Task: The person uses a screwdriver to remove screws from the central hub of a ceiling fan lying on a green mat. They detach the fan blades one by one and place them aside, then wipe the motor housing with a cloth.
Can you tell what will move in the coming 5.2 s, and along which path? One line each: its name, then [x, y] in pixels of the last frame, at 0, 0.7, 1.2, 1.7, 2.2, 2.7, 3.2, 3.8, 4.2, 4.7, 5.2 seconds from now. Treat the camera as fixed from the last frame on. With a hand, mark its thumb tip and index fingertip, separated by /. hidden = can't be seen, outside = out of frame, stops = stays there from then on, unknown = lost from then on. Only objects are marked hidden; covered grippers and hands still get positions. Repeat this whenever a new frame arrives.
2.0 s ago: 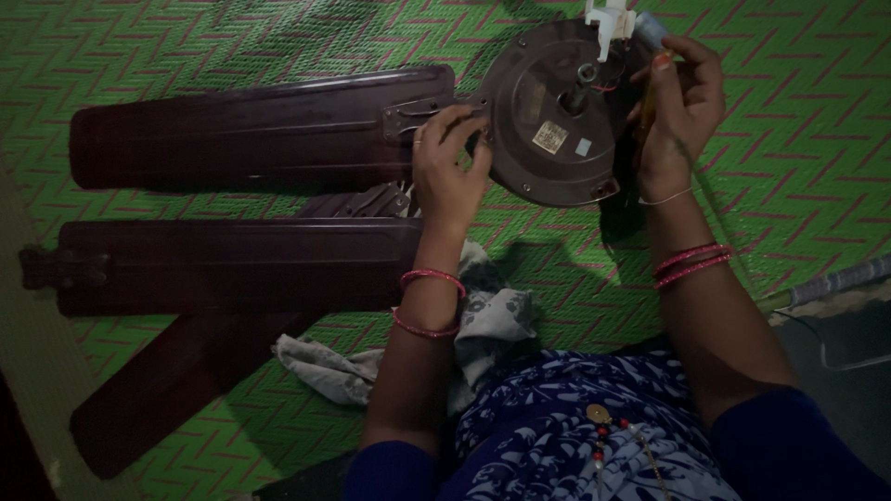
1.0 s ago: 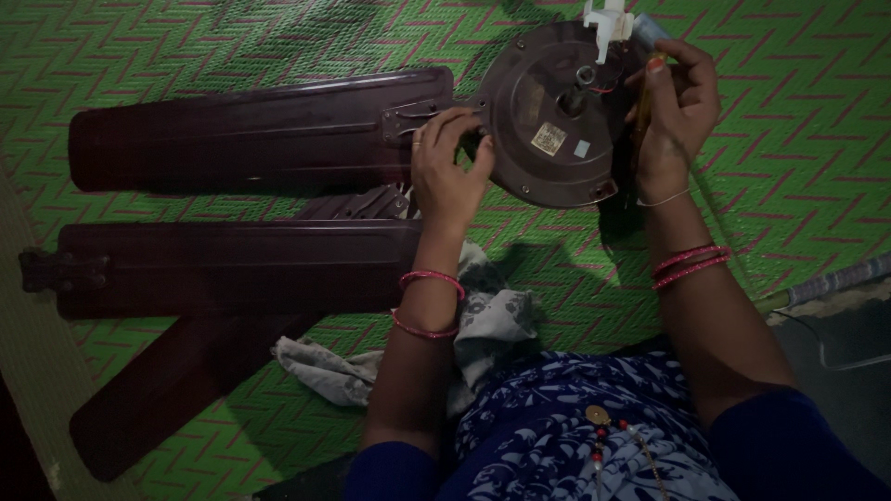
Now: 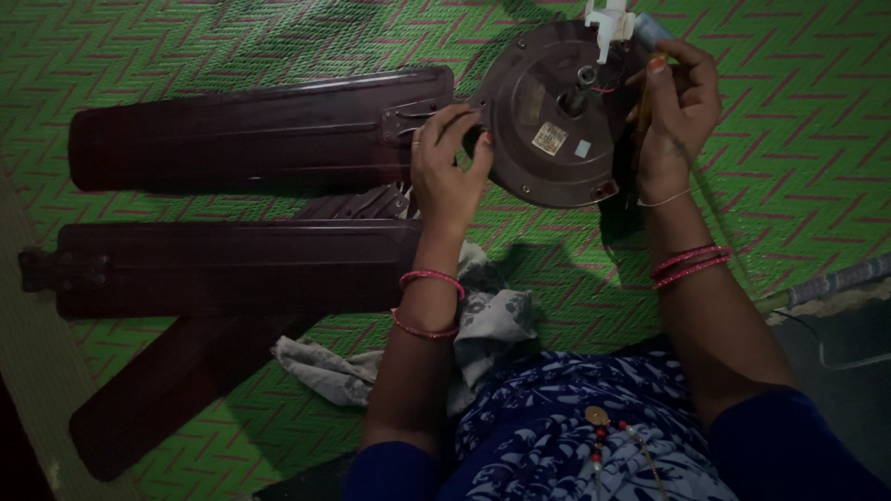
yellow-handled screwdriver: [645, 110] [643, 111] [644, 108] [644, 108] [645, 108] [644, 110] [642, 108] [635, 127] [544, 179] [694, 106] [688, 91]
left hand: [485, 138]/[476, 121] [481, 133]/[481, 122] [488, 137]/[484, 122] [485, 139]/[483, 121] [490, 138]/[481, 123] [488, 140]/[477, 124] [452, 119]/[447, 104] [485, 144]/[486, 148] [511, 165]/[510, 172] [500, 158]/[499, 170] [493, 156]/[485, 148]
right hand: [658, 62]/[665, 45] [655, 63]/[662, 46] [657, 63]/[663, 46] [658, 63]/[665, 46] [659, 64]/[665, 47] [658, 63]/[664, 47] [659, 63]/[663, 50] [607, 105]/[617, 105] [513, 181]/[518, 157] [729, 36]/[711, 33] [699, 41]/[697, 34]

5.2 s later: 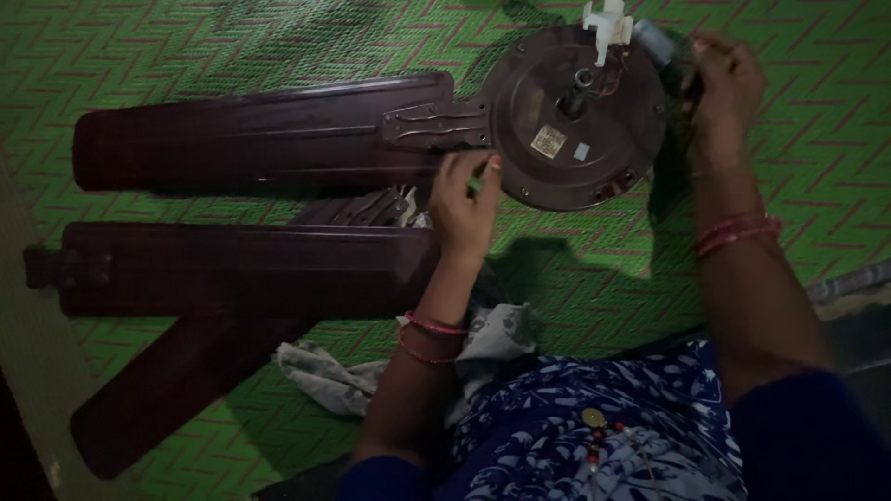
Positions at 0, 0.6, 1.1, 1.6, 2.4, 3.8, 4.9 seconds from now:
round fan motor housing: [572, 116] [573, 114] [557, 110] [534, 110] [533, 111] [520, 120] [520, 120]
dark brown fan blade: [276, 134] [248, 133] [226, 141] stops
yellow-handled screwdriver: [691, 97] [684, 132] [667, 134] [627, 160] [619, 158] [651, 68] [651, 68]
white patterned cloth: [479, 340] [479, 340] [479, 340] [479, 340] [479, 340] [437, 265] [485, 259]
left hand: [496, 162]/[488, 154] [481, 148]/[440, 116] [478, 149]/[454, 119] [458, 141]/[432, 113] [445, 147]/[437, 131] [440, 200]/[437, 190] [406, 162]/[402, 146]
right hand: [701, 48]/[700, 41] [643, 125]/[665, 83] [628, 124]/[653, 83] [595, 147]/[633, 101] [629, 129]/[622, 111] [530, 148]/[564, 96] [499, 207]/[554, 126]

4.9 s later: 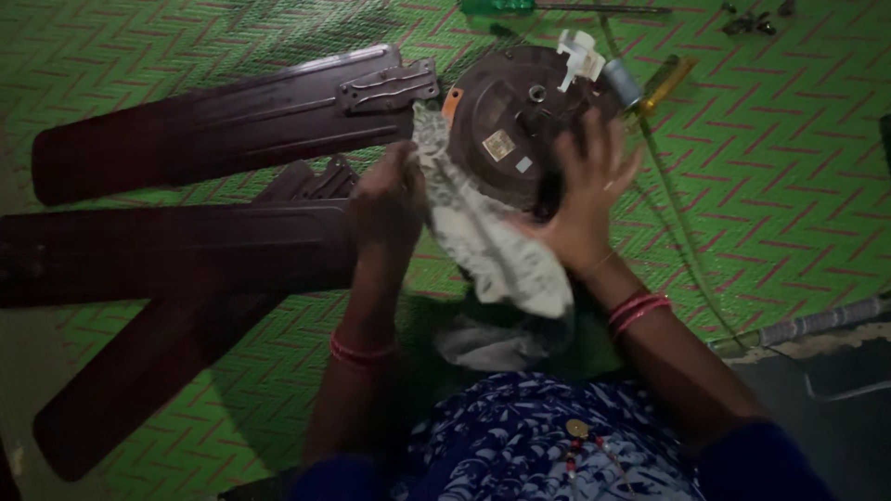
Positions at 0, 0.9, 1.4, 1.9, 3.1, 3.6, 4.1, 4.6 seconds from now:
white patterned cloth: [494, 257] [474, 281] [492, 318] [500, 323] [519, 330] [502, 300] [509, 310] [522, 314]
left hand: [414, 159]/[412, 143] [465, 146]/[469, 103] [483, 208]/[476, 171] [512, 227]/[520, 201] [551, 232]/[559, 201] [481, 194]/[471, 167] [524, 216]/[494, 201] [558, 230]/[537, 203]
right hand: [502, 210]/[563, 135] [507, 233]/[506, 215] [590, 151]/[603, 128] [590, 147]/[598, 128] stops

